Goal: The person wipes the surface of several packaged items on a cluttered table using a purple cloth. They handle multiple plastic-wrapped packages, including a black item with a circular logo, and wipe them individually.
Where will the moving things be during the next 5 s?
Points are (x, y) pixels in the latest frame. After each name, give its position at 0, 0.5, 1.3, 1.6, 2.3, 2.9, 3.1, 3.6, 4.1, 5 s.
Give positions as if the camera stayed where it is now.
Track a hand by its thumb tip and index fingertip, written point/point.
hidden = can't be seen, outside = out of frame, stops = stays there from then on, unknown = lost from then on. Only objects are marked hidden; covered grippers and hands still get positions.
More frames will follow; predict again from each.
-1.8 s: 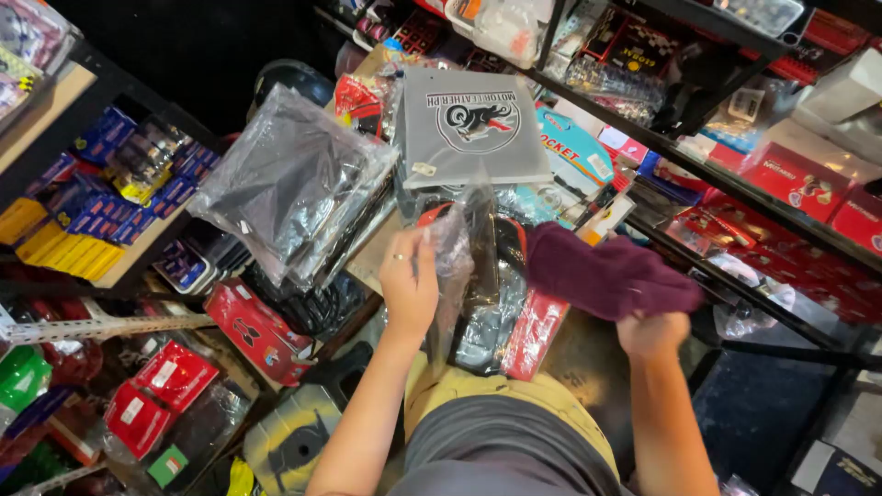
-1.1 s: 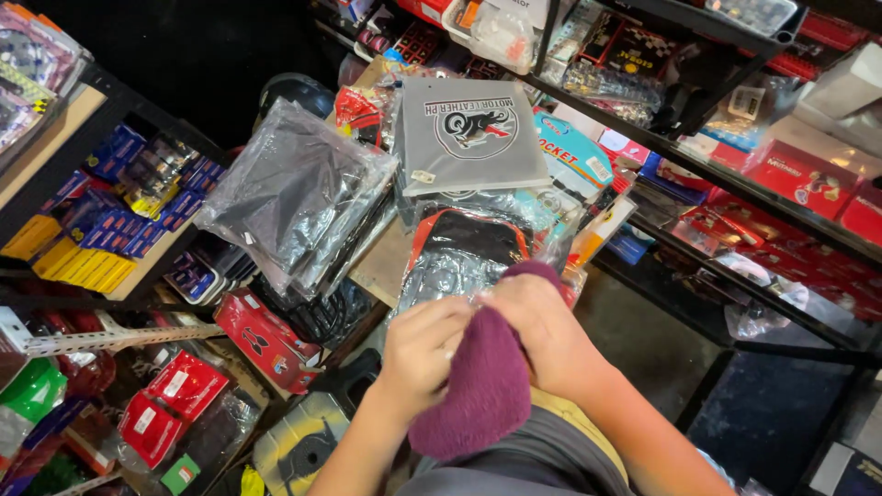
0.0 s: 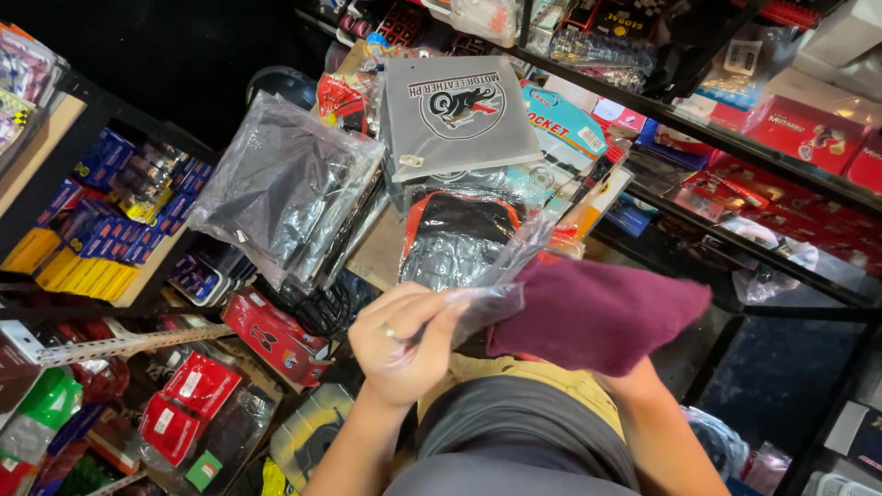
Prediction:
purple cloth: (595, 314) (572, 318) (514, 340) (681, 288) (708, 276) (499, 356) (530, 314) (576, 322) (594, 287) (551, 265)
plain black item in clear plastic: (499, 276) (476, 269) (512, 275) (490, 293) (488, 286) (467, 306) (464, 324) (478, 311) (516, 225) (520, 221)
left hand: (456, 297)/(466, 295) (456, 296)/(467, 301) (477, 325)/(484, 318) (442, 308)/(450, 317) (425, 280)/(436, 293) (453, 336)/(461, 333) (416, 323)/(416, 321) (391, 277)/(408, 281) (412, 264)/(421, 271) (472, 249)/(453, 264)
right hand: (572, 268)/(579, 242) (625, 307)/(634, 282) (527, 335)/(545, 302) (589, 308)/(610, 269) (731, 268)/(694, 191) (491, 364)/(473, 316) (527, 346)/(500, 302) (562, 305)/(567, 288) (543, 327)/(537, 300) (512, 295)/(521, 233)

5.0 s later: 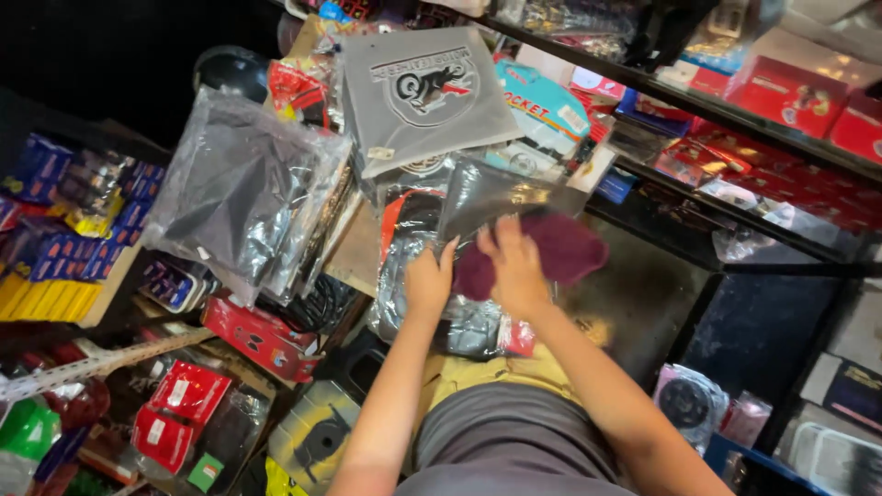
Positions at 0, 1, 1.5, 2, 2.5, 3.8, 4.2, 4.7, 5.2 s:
purple cloth: (537, 251) (508, 265) (500, 263) stops
plain black item in clear plastic: (503, 214) (360, 233) (363, 258) (266, 187) (273, 195) (264, 190) stops
grey Motor Leather PH package: (427, 94) (427, 94) (427, 94) (427, 94) (427, 94) (427, 94) (434, 60) (538, 86) (498, 255)
black packaged item with white circular logo: (413, 172) (413, 172) (413, 172) (413, 172) (413, 172) (413, 172) (413, 172) (413, 172) (416, 119)
left hand: (455, 241)/(436, 254) (347, 265)/(347, 260) (289, 290)/(299, 277) (163, 165)/(150, 166) (217, 199)/(183, 172) (369, 216)/(362, 177) (343, 261)/(349, 247) (380, 212)/(378, 201) (391, 140)/(396, 164)
right hand: (499, 283)/(505, 217) (489, 304)/(482, 261) (413, 293)/(398, 286) (295, 196)/(335, 193) (296, 242)/(313, 241) (477, 151)/(467, 164) (480, 67)/(469, 91) (624, 143)/(632, 113) (549, 317)/(547, 316)

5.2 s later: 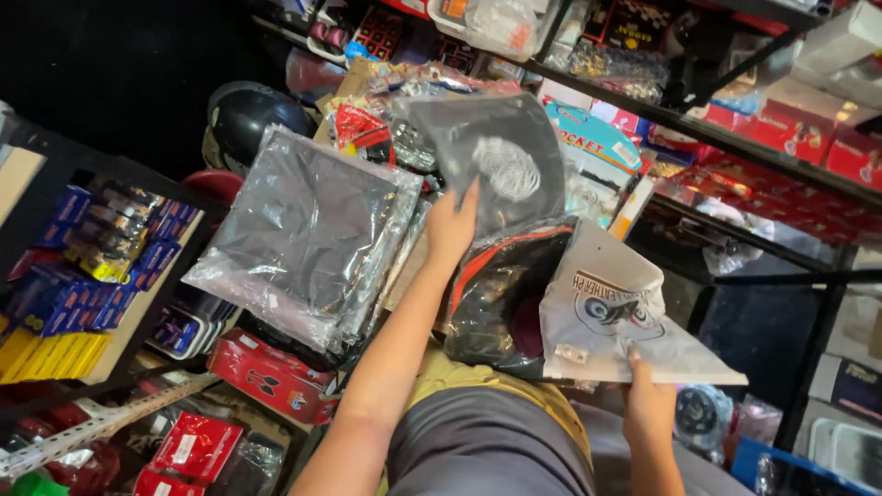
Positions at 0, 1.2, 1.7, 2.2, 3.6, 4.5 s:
purple cloth: (528, 328) (575, 304) (737, 311) (708, 286) (533, 340) (607, 250)
grey Motor Leather PH package: (617, 311) (524, 159) stops
black packaged item with white circular logo: (493, 163) (401, 295) (600, 297) (529, 270) (520, 259) (492, 268)
left hand: (477, 188)/(471, 208) (317, 259)/(329, 305) (469, 277)/(463, 288) (439, 330)/(421, 316) (494, 349)/(486, 356) (473, 359)/(459, 367)
right hand: (638, 355)/(628, 352) (546, 343)/(576, 288) (736, 354)/(729, 353) (686, 290)/(738, 293) (533, 352)/(532, 337) (585, 299)/(594, 260)

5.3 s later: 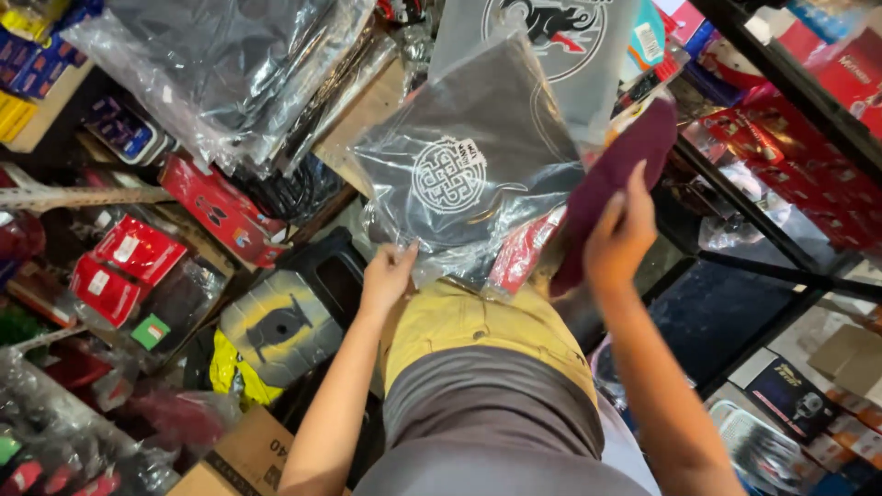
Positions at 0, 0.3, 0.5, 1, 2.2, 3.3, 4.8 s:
purple cloth: (617, 186) (496, 235) (504, 223) (554, 187) (579, 262) (520, 250) (520, 193)
black packaged item with white circular logo: (466, 165) (467, 154) (470, 160) (461, 166) (474, 183) (440, 220) (431, 220)
left hand: (417, 250)/(407, 261) (447, 241)/(415, 211) (463, 254)/(421, 220) (474, 256)/(432, 211) (468, 262)/(446, 223) (481, 268)/(453, 197) (487, 255)/(449, 191)
right hand: (621, 197)/(640, 161) (453, 264)/(450, 258) (478, 262)/(463, 235) (553, 219)/(549, 196) (605, 272)/(584, 250) (484, 290)/(491, 249) (469, 222)/(491, 170)

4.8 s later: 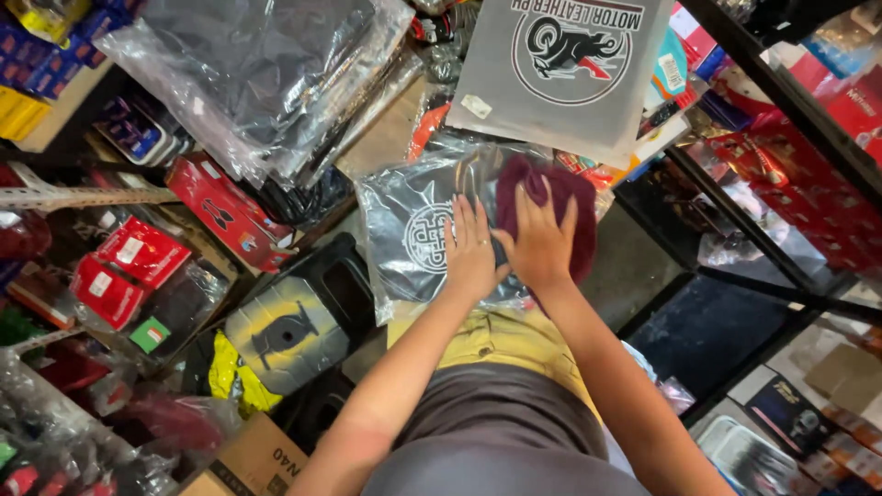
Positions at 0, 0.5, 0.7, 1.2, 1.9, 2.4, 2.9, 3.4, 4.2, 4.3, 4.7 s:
purple cloth: (546, 209) (547, 235) (552, 233) (543, 221) (503, 233) (540, 213) (576, 226) (574, 226) (566, 232) (564, 244) (567, 218)
black packaged item with white circular logo: (455, 231) (452, 229) (453, 234) (459, 216) (451, 213) (456, 206) (475, 229) (467, 229) (469, 227) (474, 227) (464, 230)
left hand: (508, 268)/(475, 204) (503, 269)/(476, 202) (509, 269)/(479, 205) (519, 260)/(484, 195) (505, 244)/(488, 207) (512, 235)/(492, 196) (532, 263)/(503, 198) (529, 262)/(498, 204) (513, 265)/(495, 200) (517, 268)/(497, 200) (523, 267)/(496, 200)
right hand: (493, 235)/(519, 186) (496, 267)/(520, 225) (499, 233)/(524, 192) (520, 242)/(524, 188) (479, 253)/(498, 216) (497, 234)/(515, 194) (528, 245)/(554, 202) (526, 244)/(549, 196) (516, 253)/(538, 207) (521, 278)/(545, 231) (501, 221)/(533, 171)

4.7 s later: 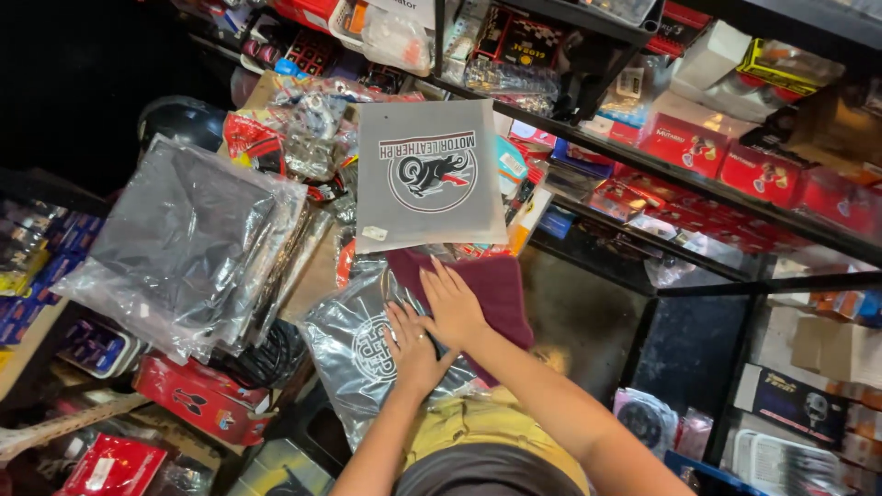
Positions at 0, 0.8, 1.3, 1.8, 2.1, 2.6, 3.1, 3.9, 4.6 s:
purple cloth: (469, 300) (473, 322) (463, 297) (470, 308) (469, 311) (470, 315) (471, 306) (474, 325) (463, 304)
black packaged item with white circular logo: (389, 344) (385, 324) (379, 335) (384, 337) stops
left hand: (457, 356)/(406, 307) (448, 342)/(402, 293) (446, 347)/(404, 298) (435, 339)/(406, 299) (442, 349)/(407, 298) (435, 349)/(409, 300) (451, 351)/(408, 300) stops
right hand: (413, 326)/(423, 272) (471, 375)/(464, 325) (413, 325)/(429, 277) (424, 345)/(440, 294) (428, 353)/(445, 307) (423, 352)/(446, 309) (433, 340)/(440, 297) (446, 374)/(442, 350) (424, 340)/(423, 309)

